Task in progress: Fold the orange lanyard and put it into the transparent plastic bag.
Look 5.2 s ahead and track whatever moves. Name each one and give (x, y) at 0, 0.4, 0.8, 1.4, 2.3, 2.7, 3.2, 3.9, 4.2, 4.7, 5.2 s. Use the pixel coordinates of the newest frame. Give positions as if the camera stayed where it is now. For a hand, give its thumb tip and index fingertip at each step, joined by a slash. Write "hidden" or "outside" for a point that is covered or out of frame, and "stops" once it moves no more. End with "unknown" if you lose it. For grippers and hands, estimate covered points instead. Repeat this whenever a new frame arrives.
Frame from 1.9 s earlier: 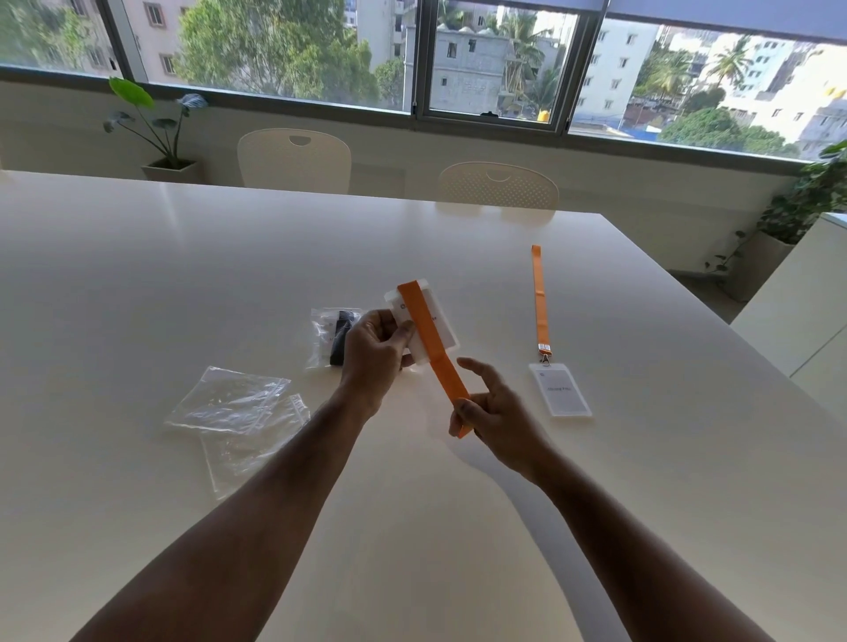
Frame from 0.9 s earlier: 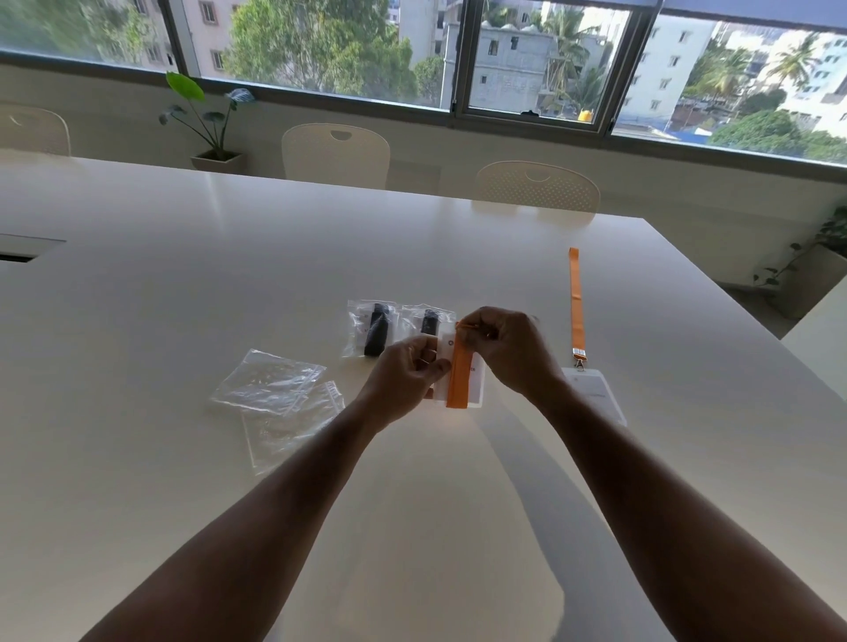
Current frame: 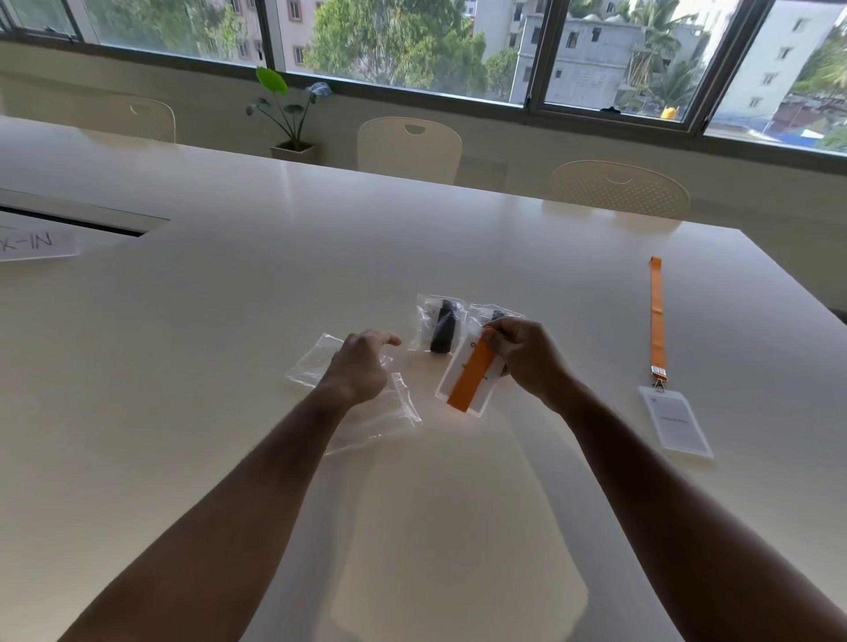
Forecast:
badge with orange lanyard: (472, 373) (461, 375) (465, 380) (531, 321) (535, 333) (523, 362) (509, 392) (500, 393) (503, 398) (516, 402) (556, 363)
transparent plastic bag: (318, 363) (317, 358) (310, 360) (434, 344) (488, 379) (488, 395) (493, 394) (488, 397) (493, 401) (506, 404) (549, 367)
left hand: (371, 368)/(396, 343) (375, 363)/(390, 342) (369, 349)/(373, 351) (440, 318)/(429, 298) (496, 334)/(499, 329) (513, 347)/(508, 347) (507, 343)/(507, 338) (475, 338)/(487, 348) (479, 344)/(484, 352) (489, 350)/(493, 356) (511, 328)/(512, 331)
right hand: (490, 333)/(481, 341) (484, 338)/(476, 344) (490, 345)/(480, 351) (571, 299)/(559, 291) (556, 306)/(543, 295) (528, 328)/(529, 319) (513, 343)/(506, 350) (524, 373)/(525, 363) (535, 383)/(540, 363) (542, 381)/(551, 361) (547, 388)/(554, 372)

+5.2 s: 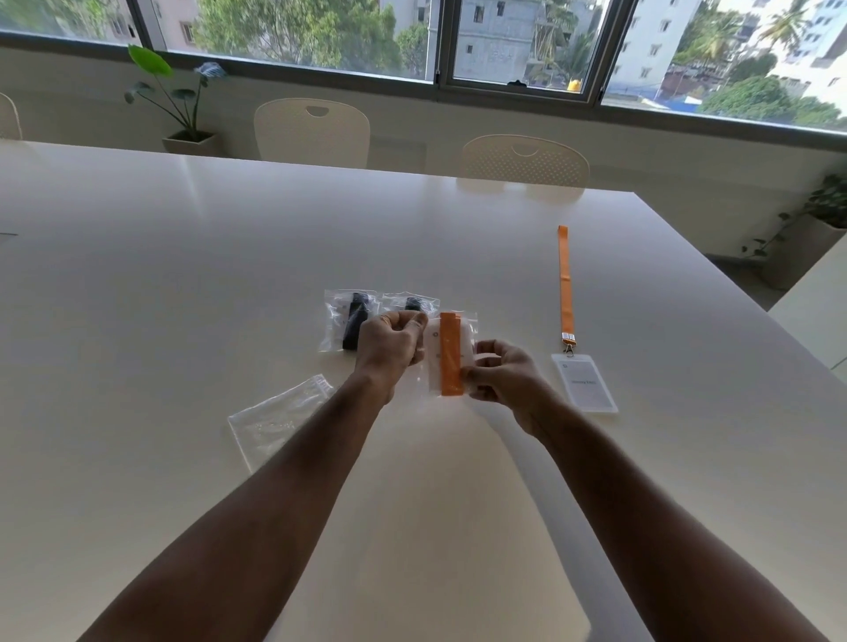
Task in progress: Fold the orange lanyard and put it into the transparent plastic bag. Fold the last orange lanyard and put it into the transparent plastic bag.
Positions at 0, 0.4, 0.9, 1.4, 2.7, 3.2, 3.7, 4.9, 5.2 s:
badge with orange lanyard: (450, 353) (468, 320) (465, 326) (462, 315) stops
badge with orange lanyard: (584, 380) (584, 380) (584, 380) (566, 356) (542, 382) (509, 358) (467, 323) (489, 383) (487, 352)
transparent plastic bag: (450, 356) (471, 322) (468, 326) (463, 315) stops
left hand: (420, 316)/(422, 320) (439, 321)/(436, 306) (454, 336)/(456, 325) (513, 353)/(513, 343) (525, 373)/(528, 364) (490, 352)/(494, 338) (452, 324)/(446, 313) (472, 370)/(475, 351) (466, 348)/(469, 330)
right hand: (460, 374)/(469, 355) (470, 336)/(482, 326) (468, 336)/(485, 328) (549, 360)/(584, 350) (572, 349)/(553, 340) (512, 376)/(496, 355) (487, 382)/(508, 334) (533, 327)/(502, 323) (503, 367)/(494, 347)

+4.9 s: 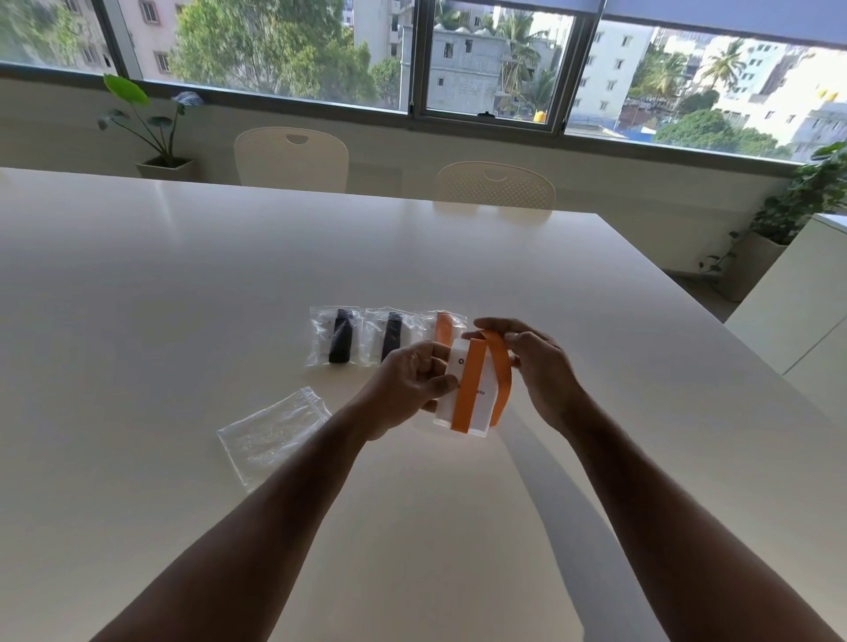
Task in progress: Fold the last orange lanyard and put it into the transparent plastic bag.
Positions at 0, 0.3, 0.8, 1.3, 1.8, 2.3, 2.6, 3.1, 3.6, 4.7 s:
badge with orange lanyard: (470, 385) (466, 357) (448, 322) (435, 333) (442, 361) (425, 393) (399, 398) (383, 385) (395, 383) (394, 368)
transparent plastic bag: (269, 434) (269, 434) (269, 434) (269, 434) (269, 434) (269, 434) (269, 434) (302, 434) (303, 422) (354, 427)
left hand: (454, 375)/(456, 357) (448, 355)/(449, 338) (432, 325)/(428, 312) (421, 331)/(415, 318) (429, 358)/(423, 343) (416, 380)/(415, 361) (391, 387)/(390, 371) (302, 410)/(298, 377) (294, 401)/(293, 391) (356, 378)/(354, 373)
right hand: (507, 333)/(479, 331) (482, 371)/(473, 354) (468, 395)/(475, 368) (458, 388)/(456, 385) (459, 364)/(448, 341) (432, 347)/(439, 340) (409, 358)/(404, 357) (408, 349)/(398, 352) (422, 348)/(413, 348) (426, 333)/(414, 328)

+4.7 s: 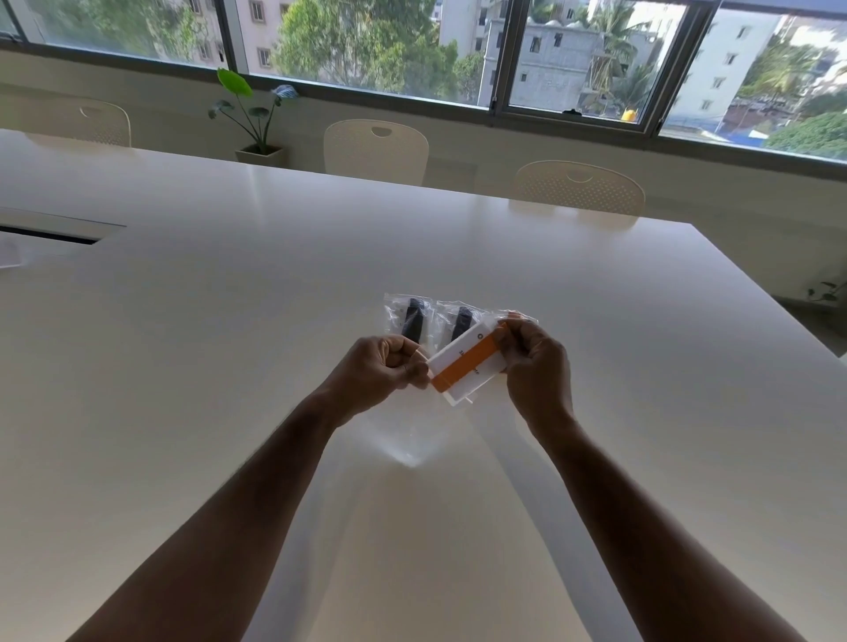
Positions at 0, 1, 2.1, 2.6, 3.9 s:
badge with orange lanyard: (467, 361) (442, 396) (481, 412) (533, 397) (561, 347)
transparent plastic bag: (421, 413) (439, 399) (483, 414) (535, 399) (563, 347)
left hand: (428, 365)/(426, 361) (445, 359)/(442, 354) (463, 360)/(469, 366) (510, 357)/(512, 358) (487, 322)/(486, 309)
right hand: (502, 331)/(490, 324) (466, 377)/(472, 368) (509, 396)/(517, 384) (542, 394)/(551, 383) (577, 340)/(594, 343)

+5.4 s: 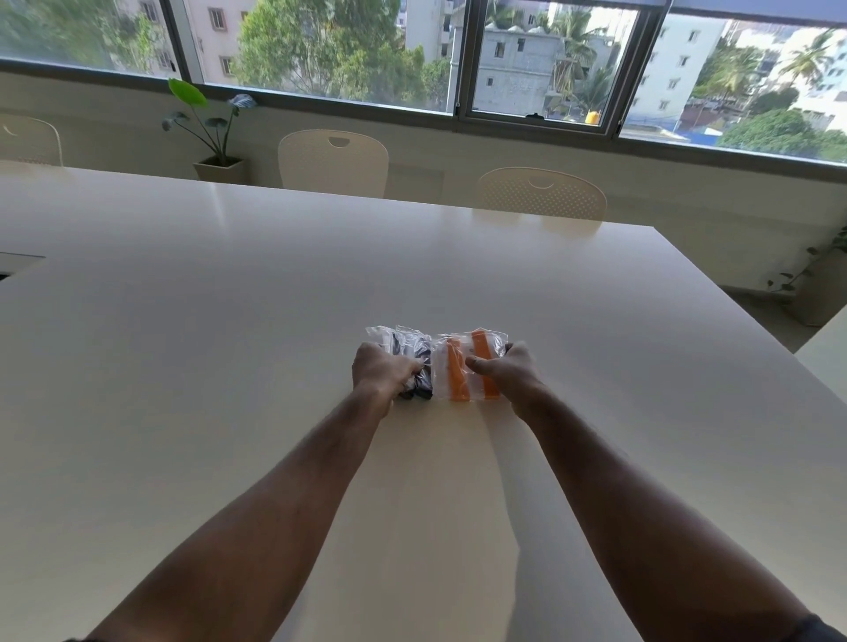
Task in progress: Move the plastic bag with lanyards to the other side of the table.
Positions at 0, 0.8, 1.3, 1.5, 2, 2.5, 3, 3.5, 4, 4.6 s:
badge with orange lanyard: (457, 369) (348, 393) (201, 427) (115, 438) outside outside outside outside outside outside
badge with orange lanyard: (484, 361) (379, 377) (238, 401) (159, 409) outside outside outside outside outside outside
transparent plastic bag: (454, 369) (346, 394) (197, 427) (109, 438) outside outside outside outside outside outside
transparent plastic bag: (487, 361) (380, 378) (238, 403) (157, 411) outside outside outside outside outside outside
bagged black lanyard: (392, 347) (266, 390) (72, 442) outside outside outside outside outside outside outside
bagged black lanyard: (421, 368) (313, 399) (148, 440) (55, 450) outside outside outside outside outside outside
left hand: (426, 365)/(401, 366) (308, 400)/(289, 391) (136, 439)/(111, 444) (43, 447)/outside outside outside outside outside outside outside
right hand: (458, 359)/(479, 369) (362, 388)/(383, 357) (208, 402)/(237, 375) (129, 405)/(164, 381) outside outside outside outside outside outside

